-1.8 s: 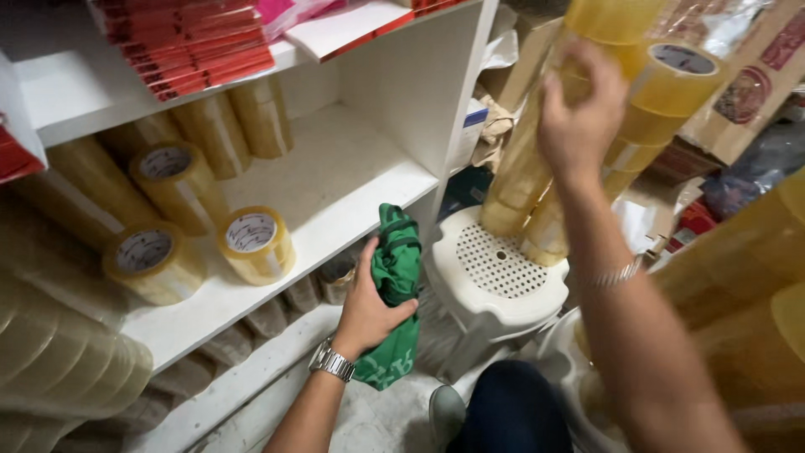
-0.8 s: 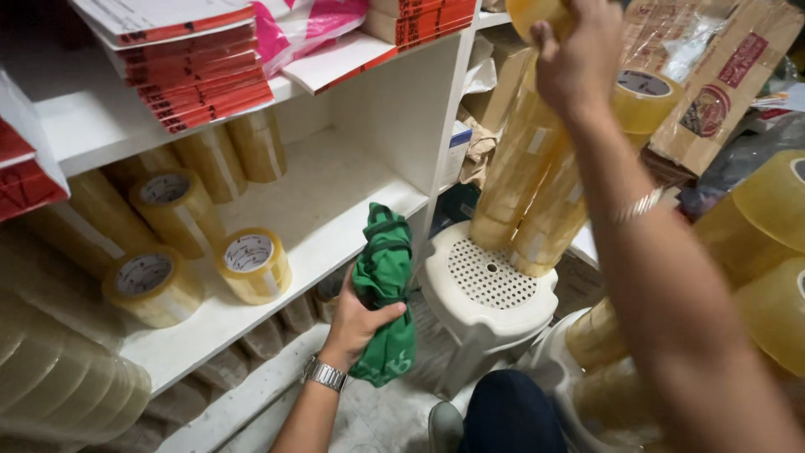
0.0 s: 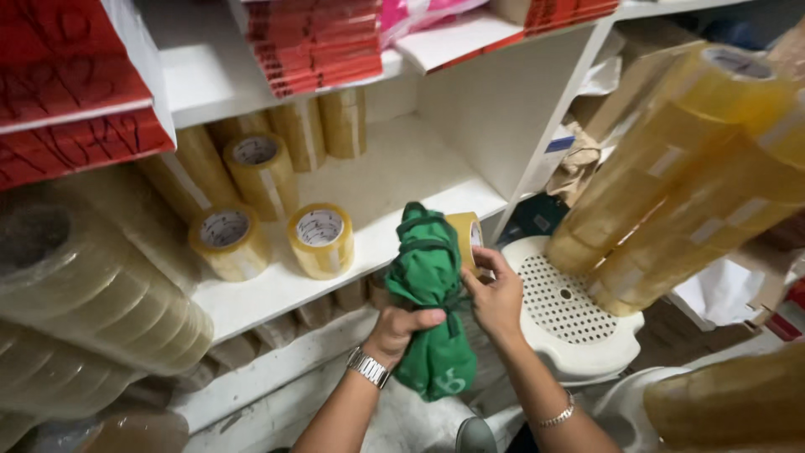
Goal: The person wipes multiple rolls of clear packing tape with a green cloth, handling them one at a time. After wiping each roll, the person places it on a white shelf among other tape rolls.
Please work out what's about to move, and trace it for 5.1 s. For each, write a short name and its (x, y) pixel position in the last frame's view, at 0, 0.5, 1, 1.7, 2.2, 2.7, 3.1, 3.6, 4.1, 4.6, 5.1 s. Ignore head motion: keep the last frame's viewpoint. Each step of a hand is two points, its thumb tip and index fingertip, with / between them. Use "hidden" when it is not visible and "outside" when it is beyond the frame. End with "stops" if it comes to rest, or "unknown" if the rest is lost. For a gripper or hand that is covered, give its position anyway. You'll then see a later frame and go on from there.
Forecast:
green cloth: (429, 292) (425, 278) (440, 278) (424, 276) (459, 285) (450, 285) (462, 289) (462, 305) (452, 280) (454, 304) (454, 289)
roll of clear packing tape: (463, 242) (400, 243) (407, 257) (419, 272) (428, 282) (420, 282) (439, 278) (442, 275) (426, 285) (436, 275) (427, 281)
left hand: (447, 322)/(439, 280) (455, 309)/(435, 268) (448, 305)/(413, 245) (415, 288)/(423, 267) (432, 282)/(433, 262) (440, 288)/(432, 256) (440, 282)/(429, 255) (445, 295)/(439, 257) (430, 271)/(430, 282) (441, 278)/(430, 291) (437, 281)/(426, 291)
right hand: (458, 270)/(473, 249) (471, 266)/(456, 240) (430, 287)/(460, 227) (434, 300)/(414, 270) (455, 284)/(456, 252) (451, 280)/(456, 256) (462, 278)/(463, 254) (455, 279)/(465, 259) (454, 277)/(450, 250) (448, 279)/(454, 263) (445, 281)/(456, 254)

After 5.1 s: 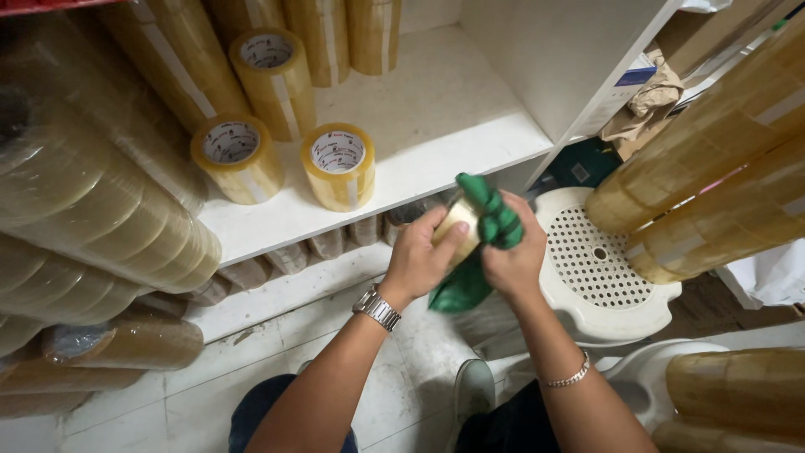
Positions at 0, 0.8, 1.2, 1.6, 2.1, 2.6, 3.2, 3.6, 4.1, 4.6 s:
green cloth: (483, 242) (487, 244) (480, 232) (483, 251) (483, 268) (485, 255) (479, 260) (479, 266) (478, 281) (483, 253)
roll of clear packing tape: (457, 230) (468, 224) (451, 232) (469, 225) (476, 227) (471, 228) stops
left hand: (468, 231)/(454, 241) (467, 217)/(461, 232) (459, 223)/(453, 238) (461, 221)/(453, 239) (477, 244)/(458, 252) (472, 229)/(461, 246) (470, 232)/(454, 252) (474, 240)/(454, 256) (479, 251)/(451, 259) (470, 233)/(454, 255)
right hand: (474, 231)/(491, 202) (489, 219)/(504, 199) (486, 234)/(494, 200) (486, 238)/(494, 202) (481, 221)/(481, 207) (494, 240)/(495, 203) (474, 226)/(488, 207) stops

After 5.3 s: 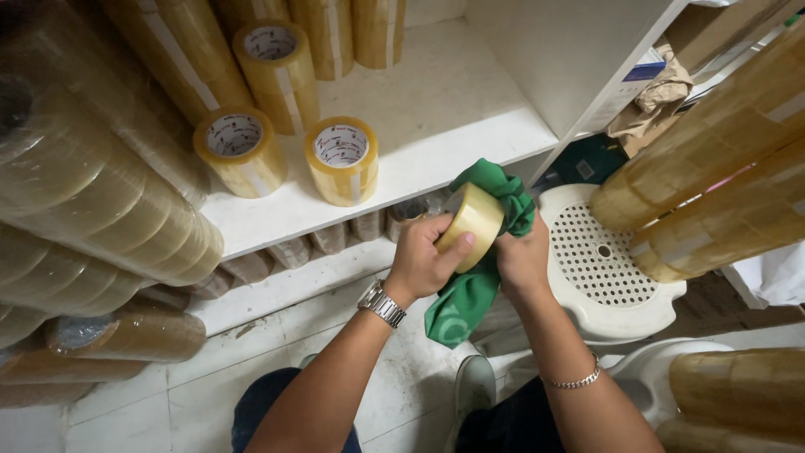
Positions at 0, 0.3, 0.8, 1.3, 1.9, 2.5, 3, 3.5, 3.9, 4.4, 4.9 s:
green cloth: (482, 258) (482, 272) (500, 235) (493, 233) (499, 233) (503, 228) (488, 258) (494, 267) (499, 254) (514, 250) (467, 224)
roll of clear packing tape: (470, 226) (471, 229) (476, 209) (457, 206) (457, 203) (454, 197) (460, 200) (464, 209) (495, 203) (478, 199) (413, 148)
left hand: (472, 236)/(452, 254) (471, 239)/(450, 257) (459, 227)/(463, 208) (468, 212)/(436, 195) (463, 218)/(428, 189) (452, 211)/(421, 182) (458, 218)/(430, 183) (469, 234)/(443, 189) (484, 232)/(455, 188) (447, 218)/(424, 177) (390, 175)/(360, 129)
right hand: (480, 220)/(496, 204) (477, 230)/(482, 211) (512, 229)/(525, 206) (484, 219)/(504, 199) (491, 222)/(515, 202) (501, 218)/(525, 196) (495, 215)/(514, 167) (496, 215)/(508, 183) (512, 202)/(537, 178) (521, 207)/(524, 183) (453, 161)/(507, 106)

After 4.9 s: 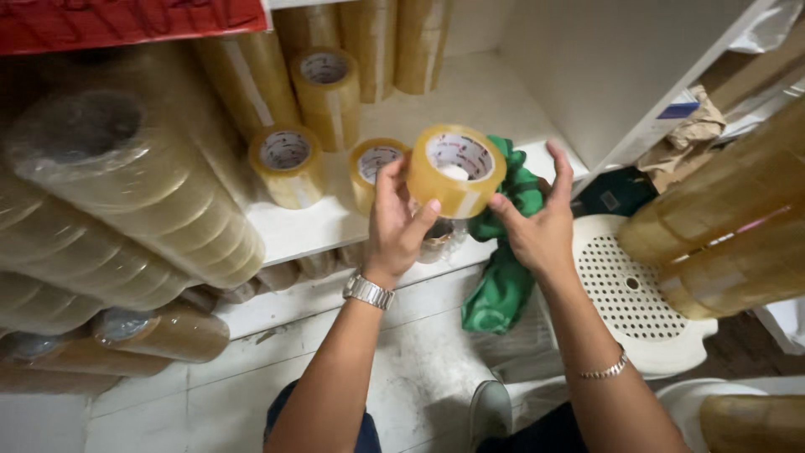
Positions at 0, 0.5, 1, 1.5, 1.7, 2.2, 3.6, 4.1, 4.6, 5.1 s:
green cloth: (502, 245) (477, 215) (467, 206) (462, 207) (460, 208) (457, 212) (454, 217) (485, 215) (499, 241) (511, 261)
roll of clear packing tape: (455, 170) (410, 140) (389, 144) (388, 147) (386, 148) (386, 152) stops
left hand: (434, 194)/(406, 150) (397, 177)/(367, 139) (384, 182)/(350, 143) (379, 185)/(349, 148) (380, 187)/(348, 149) (380, 188)/(350, 149) (432, 199)/(431, 200) (494, 268)/(461, 194) (492, 274)/(465, 204) (511, 295)/(498, 218)
right hand: (492, 184)/(547, 136) (442, 161)/(465, 145) (427, 162)/(444, 139) (423, 166)/(441, 146) (423, 169)/(441, 148) (425, 172)/(445, 152) (432, 173)/(455, 148) (471, 199)/(496, 161) (553, 205)/(576, 170) outside

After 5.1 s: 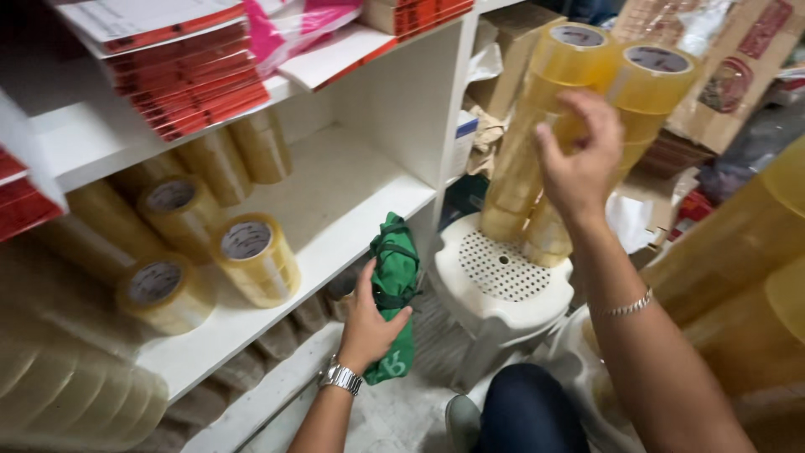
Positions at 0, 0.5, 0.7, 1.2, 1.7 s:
green cloth: (394, 287) (399, 293) (399, 293) (393, 295) (383, 301)
roll of clear packing tape: (652, 77) (652, 74) (652, 73) (668, 59) (534, 108)
left hand: (406, 315)/(368, 258) (409, 312)/(379, 262) (411, 313)/(382, 262) (404, 303)/(371, 249) (395, 282)/(400, 257)
right hand: (568, 110)/(614, 71) (596, 76)/(715, 65) (598, 82)/(701, 71) (609, 65)/(738, 56) (466, 152)/(548, 115)

